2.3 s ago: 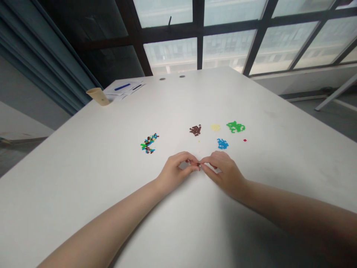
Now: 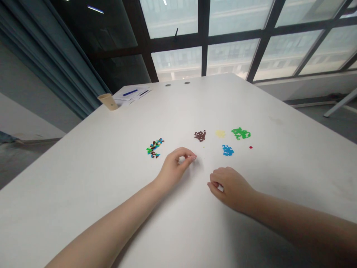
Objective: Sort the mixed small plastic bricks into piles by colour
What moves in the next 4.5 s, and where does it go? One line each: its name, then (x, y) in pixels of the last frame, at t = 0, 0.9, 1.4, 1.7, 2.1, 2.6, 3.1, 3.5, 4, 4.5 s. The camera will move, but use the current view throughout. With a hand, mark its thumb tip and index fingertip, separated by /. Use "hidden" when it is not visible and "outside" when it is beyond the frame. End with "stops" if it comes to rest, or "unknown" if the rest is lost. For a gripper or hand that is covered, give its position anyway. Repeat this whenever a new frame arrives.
small white brick: (196, 157) (208, 179) (209, 176) (208, 160) (207, 159) hidden hidden hidden hidden hidden
left hand: (194, 157)/(195, 159) (211, 180)/(208, 181) (210, 176)/(209, 177) (195, 159)/(194, 157) (195, 158)/(195, 157) (154, 144)/(159, 145) (155, 154)/(158, 156) (195, 162)/(197, 161) (207, 175)/(207, 175) (208, 178)/(207, 180)
right hand: (213, 183)/(220, 190) (212, 182)/(214, 180) (213, 178)/(212, 180) (211, 160)/(209, 162) (210, 160)/(208, 161) (216, 191)/(216, 196) (217, 200)/(214, 206) (215, 198)/(211, 204) (214, 199)/(214, 206) (214, 183)/(211, 181)

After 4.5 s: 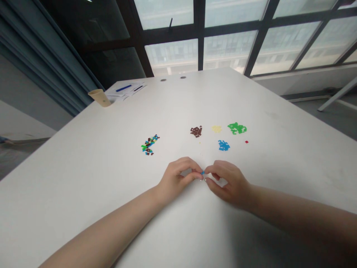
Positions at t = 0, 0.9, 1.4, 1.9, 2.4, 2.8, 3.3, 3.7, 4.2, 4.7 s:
small blue brick: (204, 174) (225, 150) hidden hidden hidden hidden hidden hidden hidden hidden
small brown brick: hidden hidden hidden hidden hidden hidden (201, 173) (203, 176) (204, 176) (194, 129)
left hand: (203, 174)/(202, 177) (202, 171)/(198, 172) (198, 167)/(195, 169) (150, 152)/(153, 154) (151, 152)/(153, 154) (163, 148)/(164, 149) (204, 176)/(201, 173) (204, 180)/(201, 177) (205, 180)/(200, 175) (192, 163)/(191, 166)
right hand: (209, 179)/(206, 178) (228, 150)/(227, 153) (225, 161)/(229, 167) (216, 182)/(221, 187) (216, 182)/(220, 188) (216, 182)/(220, 188) (211, 178)/(216, 185) (211, 181)/(205, 178) (210, 178)/(208, 179) (195, 128)/(196, 130)

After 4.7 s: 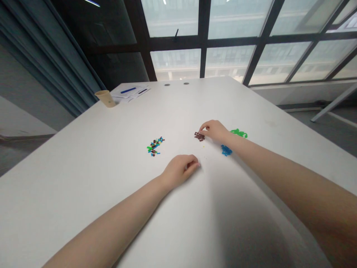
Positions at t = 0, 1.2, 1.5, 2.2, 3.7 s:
small brown brick: (199, 133) (190, 136) hidden hidden hidden
left hand: (199, 164)/(197, 168) (194, 162)/(194, 165) (194, 162)/(193, 166) (195, 162)/(194, 166) (187, 154)/(190, 156)
right hand: (201, 133)/(201, 134) (193, 135)/(192, 136) (192, 135)/(190, 137) (192, 131)/(192, 134) (212, 171)/(207, 174)

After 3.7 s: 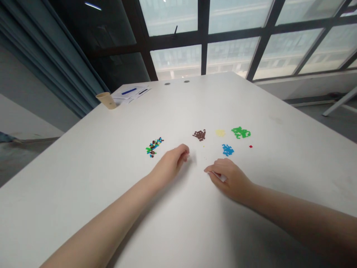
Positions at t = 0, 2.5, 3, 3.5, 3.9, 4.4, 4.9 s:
small blue brick: hidden (210, 165) (206, 168) (207, 168) (230, 156) hidden hidden
left hand: (185, 155)/(188, 157) (204, 179)/(206, 176) (204, 171)/(206, 168) (204, 170)/(205, 169) (165, 151)/(167, 150) (147, 155)/(151, 154) (149, 158)/(151, 156)
right hand: (212, 173)/(206, 176) (214, 168)/(213, 168) (211, 169)/(209, 171) (210, 170)/(207, 169) (235, 155)/(235, 160) (223, 175)/(234, 183) (217, 186)/(228, 194)

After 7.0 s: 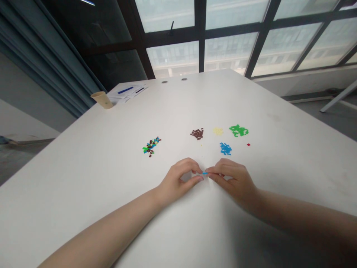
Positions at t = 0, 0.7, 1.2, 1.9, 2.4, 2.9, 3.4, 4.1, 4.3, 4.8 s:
small blue brick: (205, 173) (230, 155) hidden hidden hidden hidden hidden hidden hidden hidden
small white brick: hidden hidden hidden hidden hidden (204, 180) (213, 180) (206, 159) stops
left hand: (201, 178)/(202, 177) (194, 173)/(197, 174) (141, 154)/(144, 154) (148, 154)/(149, 154) (196, 170)/(198, 171) (204, 180)/(204, 181) (205, 183)/(202, 182) (208, 193)/(206, 195) (209, 194)/(206, 196) (157, 151)/(160, 153)
right hand: (210, 174)/(205, 176) (233, 155)/(237, 159) (221, 171)/(228, 176) (220, 171)/(228, 177) (214, 174)/(218, 178) (208, 181)/(208, 183) (217, 180)/(217, 183) (209, 158)/(208, 161) (210, 159)/(208, 161) (210, 170)/(208, 174)

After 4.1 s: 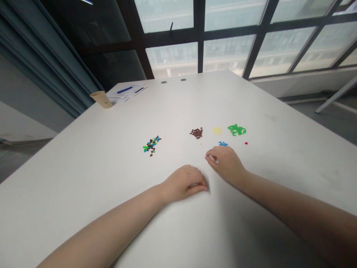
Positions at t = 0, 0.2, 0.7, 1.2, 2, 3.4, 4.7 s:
small brown brick: (151, 155) (151, 155) hidden hidden (203, 173) (205, 171) hidden
left hand: (208, 189)/(206, 191) (208, 190)/(206, 192) (158, 149)/(160, 152) (154, 154)/(155, 156) (202, 176)/(201, 174) (204, 179)/(202, 176) (155, 153)/(155, 155)
right hand: (208, 156)/(208, 159) (209, 157)/(207, 160) (209, 168)/(207, 171) (207, 172)/(205, 176) (208, 176)/(206, 176) (209, 173)/(209, 174) (213, 175)/(212, 180)

